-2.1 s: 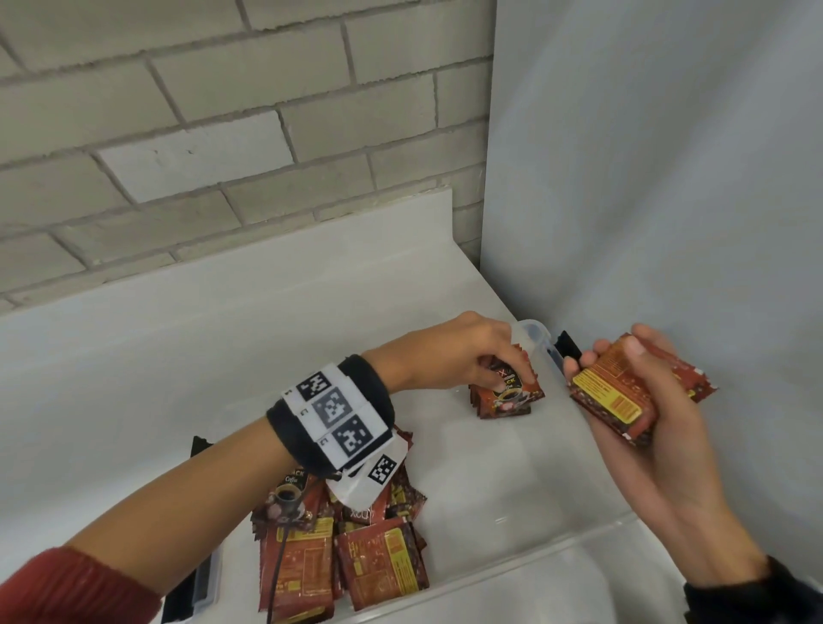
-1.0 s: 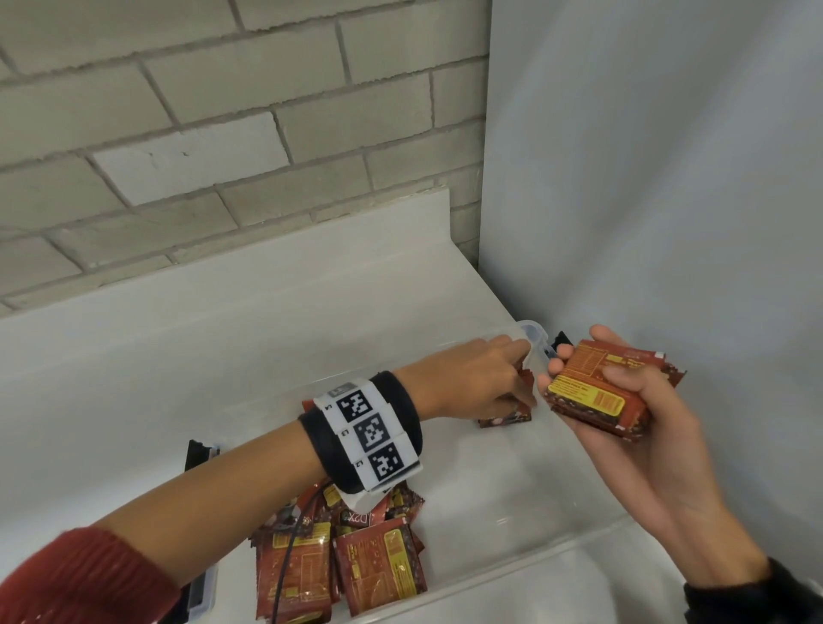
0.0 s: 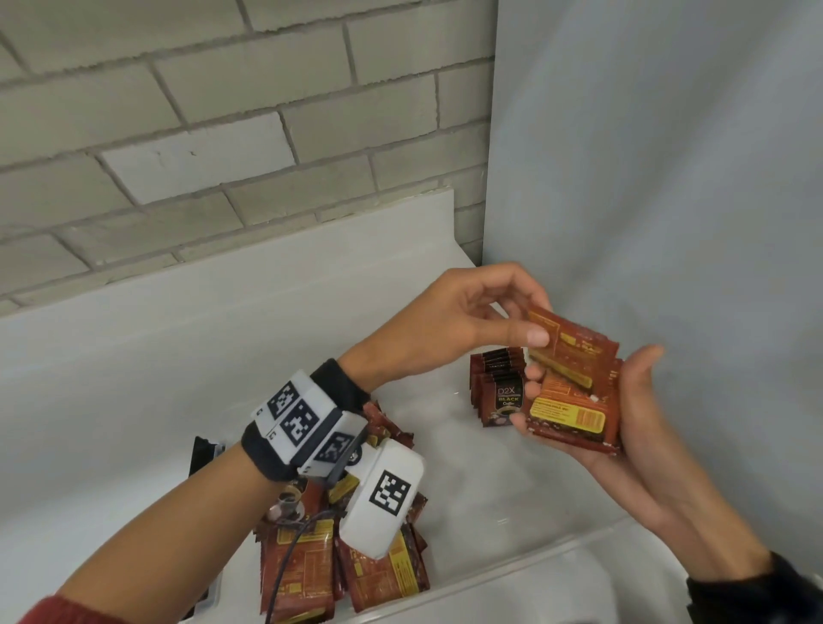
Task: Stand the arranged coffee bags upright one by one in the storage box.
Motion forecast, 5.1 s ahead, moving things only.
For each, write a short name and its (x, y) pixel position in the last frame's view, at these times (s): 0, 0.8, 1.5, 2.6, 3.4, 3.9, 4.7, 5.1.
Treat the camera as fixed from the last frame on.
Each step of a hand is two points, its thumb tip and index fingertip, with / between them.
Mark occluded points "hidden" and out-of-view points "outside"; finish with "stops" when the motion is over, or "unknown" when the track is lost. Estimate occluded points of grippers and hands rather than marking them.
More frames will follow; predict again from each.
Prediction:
stack of red coffee bags: (576, 407) (613, 404) (644, 393) (606, 393) (581, 412) (605, 403) (646, 394) (643, 395)
red coffee bag: (570, 349) (557, 387) (511, 400) (510, 411) (510, 411) (510, 411) hidden hidden
red coffee bag: hidden hidden hidden (584, 383) (556, 371) (538, 377) (518, 396) (515, 407)
left hand: (536, 339)/(542, 318) (530, 374)/(551, 346) (515, 396)/(538, 398) (533, 331)/(540, 343) (532, 357)/(553, 339) (492, 326)/(547, 336) (517, 398)/(539, 389) (522, 405)/(542, 408)
right hand: (648, 343)/(534, 334) (560, 392)/(570, 342) (656, 346)/(656, 338) (580, 369)/(575, 318) (657, 349)/(542, 336) (566, 386)/(567, 342) (648, 345)/(652, 335) (648, 346)/(648, 333)

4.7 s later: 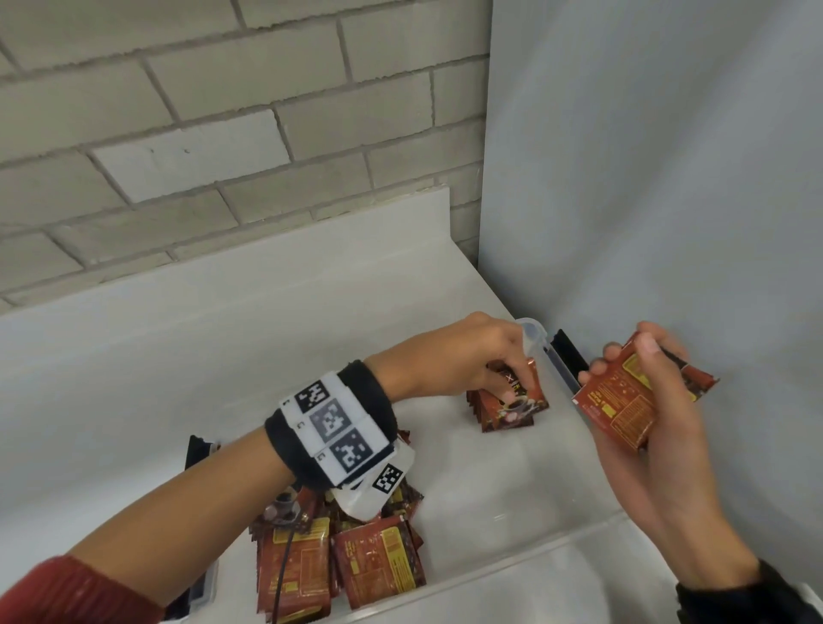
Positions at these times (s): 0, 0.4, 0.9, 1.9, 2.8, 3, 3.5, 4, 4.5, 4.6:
stack of red coffee bags: (639, 390) (637, 390) (635, 391) (609, 391) (595, 390) (601, 393) (602, 395) (631, 389) stops
red coffee bag: (513, 392) (510, 404) (513, 407) (509, 410) (509, 410) (509, 410) (509, 410) hidden hidden hidden
red coffee bag: (626, 395) (627, 395) (625, 396) (581, 394) (550, 349) (544, 369) (537, 370) (510, 400) stops
red coffee bag: hidden hidden hidden hidden (591, 389) (595, 395) (599, 396) (628, 389) stops
left hand: (512, 395)/(534, 386) (518, 402)/(537, 404) (518, 414)/(529, 416) (525, 362)/(533, 361) (524, 352)/(548, 326) (526, 385)/(555, 355) (523, 375)/(541, 354) (503, 409)/(532, 404) (510, 410)/(529, 417) (508, 410)/(524, 416)
right hand: (641, 341)/(645, 331) (642, 342)/(641, 329) (643, 343)/(638, 329) (588, 371)/(580, 325) (644, 327)/(570, 323) (591, 353)/(577, 329) (555, 395)/(563, 334) (603, 358)/(614, 321) (619, 365)/(615, 331) (616, 371)/(606, 327)

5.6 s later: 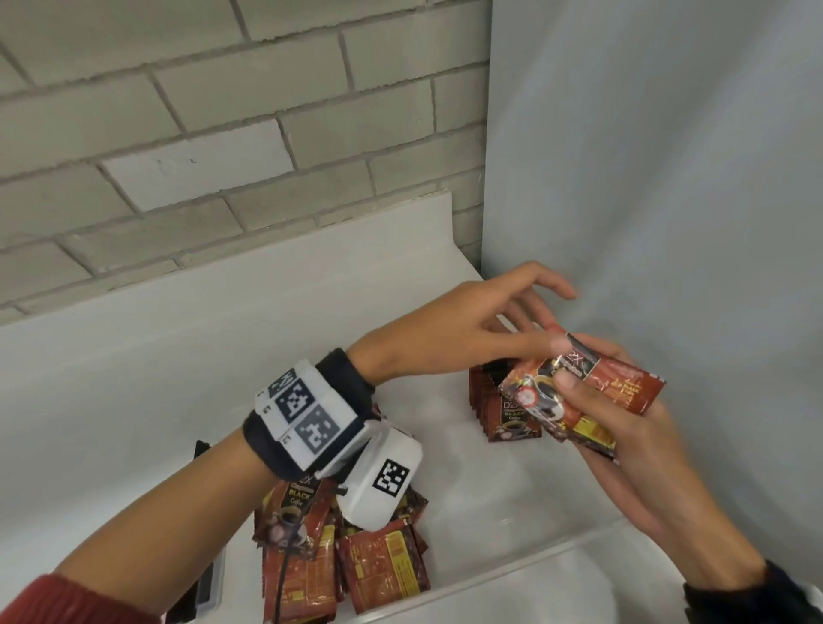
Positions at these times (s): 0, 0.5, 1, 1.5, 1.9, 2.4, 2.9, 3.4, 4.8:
stack of red coffee bags: (607, 401) (635, 392) (636, 392) (621, 394) (616, 393) (617, 396) (591, 409) (600, 404) (622, 400)
red coffee bag: (553, 382) (521, 393) (518, 409) (518, 411) (519, 413) (514, 420) (514, 420) (514, 420) hidden
red coffee bag: hidden hidden hidden (611, 394) (604, 394) (587, 412) (577, 362) (555, 385) (520, 420)
left hand: (559, 338)/(571, 300) (512, 394)/(531, 393) (517, 422)/(542, 419) (517, 429)/(536, 423) (531, 431)/(544, 424) (568, 389)/(581, 350) (536, 352)/(557, 334) (506, 340)/(547, 345) (507, 410)/(537, 420)
right hand: (561, 382)/(560, 339) (611, 356)/(618, 325) (622, 353)/(620, 329) (600, 367)/(602, 333) (588, 371)/(590, 335) (600, 354)/(586, 335) (672, 347)/(556, 336) (563, 381)/(554, 346) (633, 350)/(610, 335)

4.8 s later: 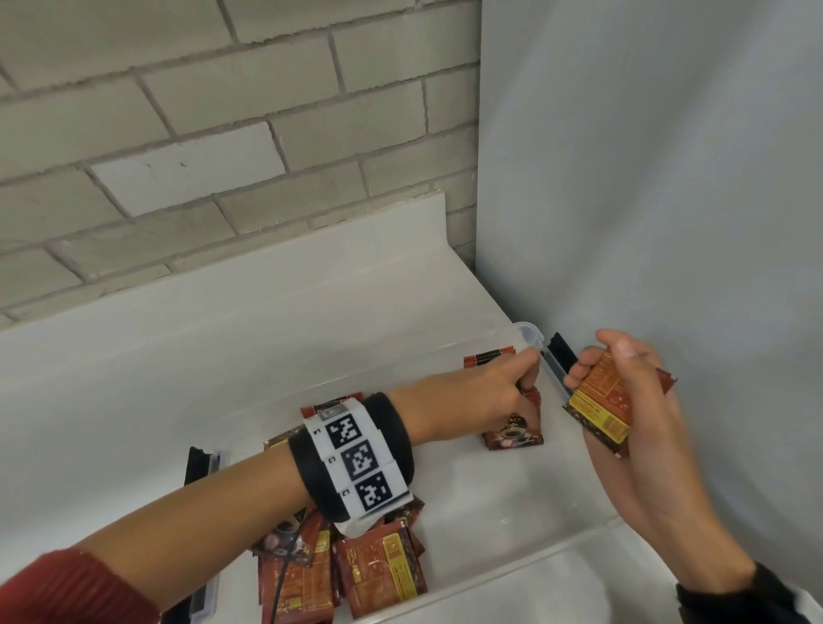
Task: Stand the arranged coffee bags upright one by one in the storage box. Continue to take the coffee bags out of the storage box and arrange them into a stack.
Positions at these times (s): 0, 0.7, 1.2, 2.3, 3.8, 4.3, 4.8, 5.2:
red coffee bag: (615, 399) (544, 352) (529, 350) (518, 425) (508, 423) stops
row of red coffee bags: (507, 396) (507, 396) (507, 396) (507, 396) (507, 396) (481, 380) (474, 373) (481, 381)
left hand: (502, 410)/(532, 420) (507, 331)/(533, 352) (495, 348)/(500, 348) (507, 418)/(481, 422) (473, 434)/(520, 406) (470, 426)/(484, 402) (475, 424)/(502, 393) (473, 424)/(502, 383)
right hand: (626, 349)/(602, 334) (580, 394)/(562, 375) (574, 412)/(557, 334) (507, 445)/(494, 430) (510, 431)/(495, 416) (496, 398)/(483, 367) (470, 371)/(470, 353) (477, 374)/(472, 351)

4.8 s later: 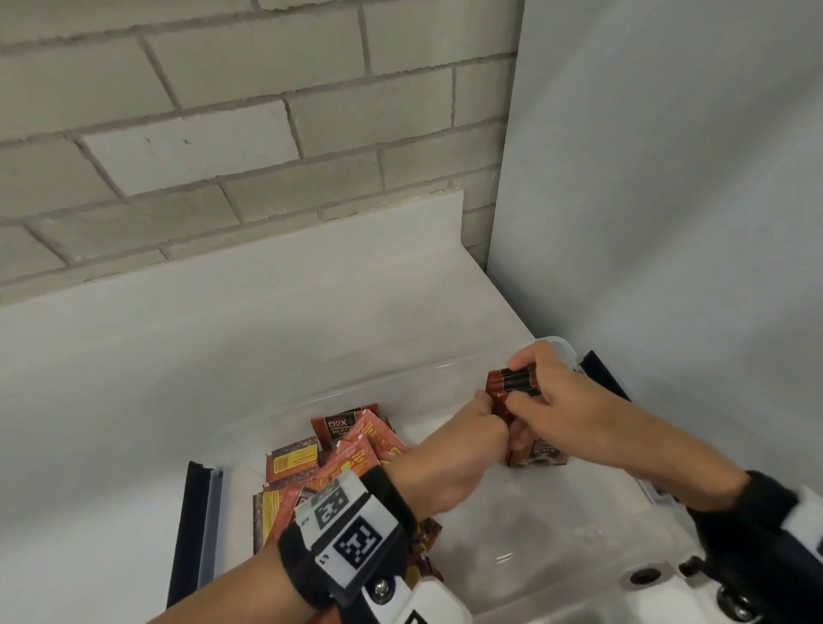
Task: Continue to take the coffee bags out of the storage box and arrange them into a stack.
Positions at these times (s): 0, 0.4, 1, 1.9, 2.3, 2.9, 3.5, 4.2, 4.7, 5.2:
red coffee bag: (536, 449) (536, 449) (542, 506) (554, 478) (541, 448) (544, 453) (542, 448) (544, 447) (543, 454) (543, 454)
row of red coffee bags: (519, 399) (518, 404) (528, 416) stops
left hand: (503, 446)/(534, 415) (500, 447)/(530, 401) (491, 473)/(495, 430) (514, 511)/(551, 474) (491, 483)/(504, 419) (512, 488)/(538, 453) (506, 483)/(539, 430) (517, 491)/(533, 427) (461, 465)/(498, 434) (337, 519)/(362, 437)
right hand: (502, 389)/(500, 370) (508, 392)/(504, 367) (539, 517)/(539, 526) (548, 530)/(564, 557) (540, 471)/(519, 423) (545, 476)/(523, 455) (545, 484)/(521, 457) (540, 477)/(518, 451) (544, 477)/(521, 465) (396, 571)/(385, 453)

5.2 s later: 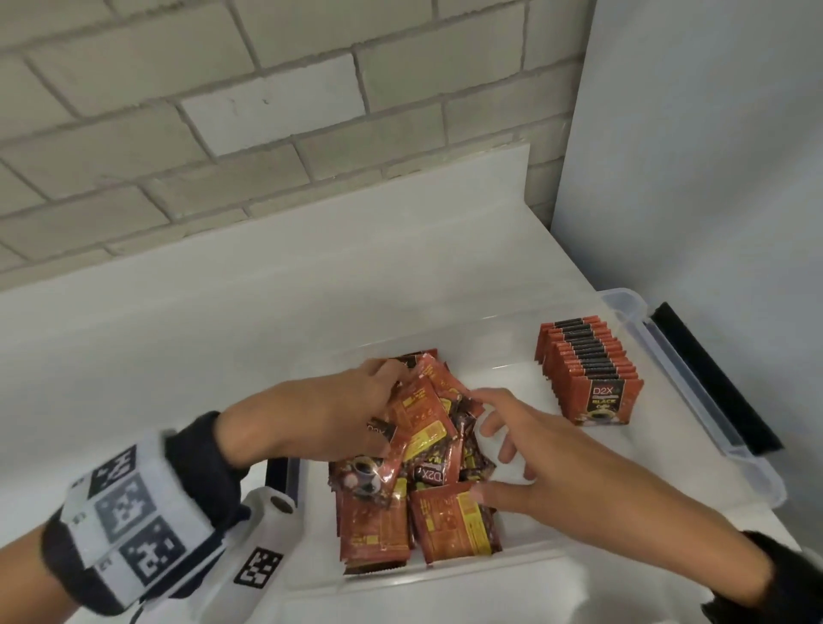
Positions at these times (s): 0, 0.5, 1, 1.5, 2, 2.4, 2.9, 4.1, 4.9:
loose bunch of red coffee bags: (409, 431) (404, 449) (406, 451) (411, 455) (430, 425) (478, 402) (544, 394) (553, 328) (536, 303)
left hand: (400, 442)/(423, 376) (374, 493)/(398, 433) (378, 517)/(400, 403) (381, 519)/(395, 471) (397, 386)/(397, 391) (458, 373)/(449, 318) (528, 352)/(530, 294) (537, 358)/(559, 313) (538, 340)/(535, 291)
right hand: (455, 487)/(445, 386) (428, 488)/(427, 383) (434, 484)/(438, 449) (432, 494)/(429, 463) (478, 426)/(448, 403) (506, 393)/(474, 360) (533, 403)/(547, 301) (587, 339)/(615, 275) (581, 339)/(606, 289)

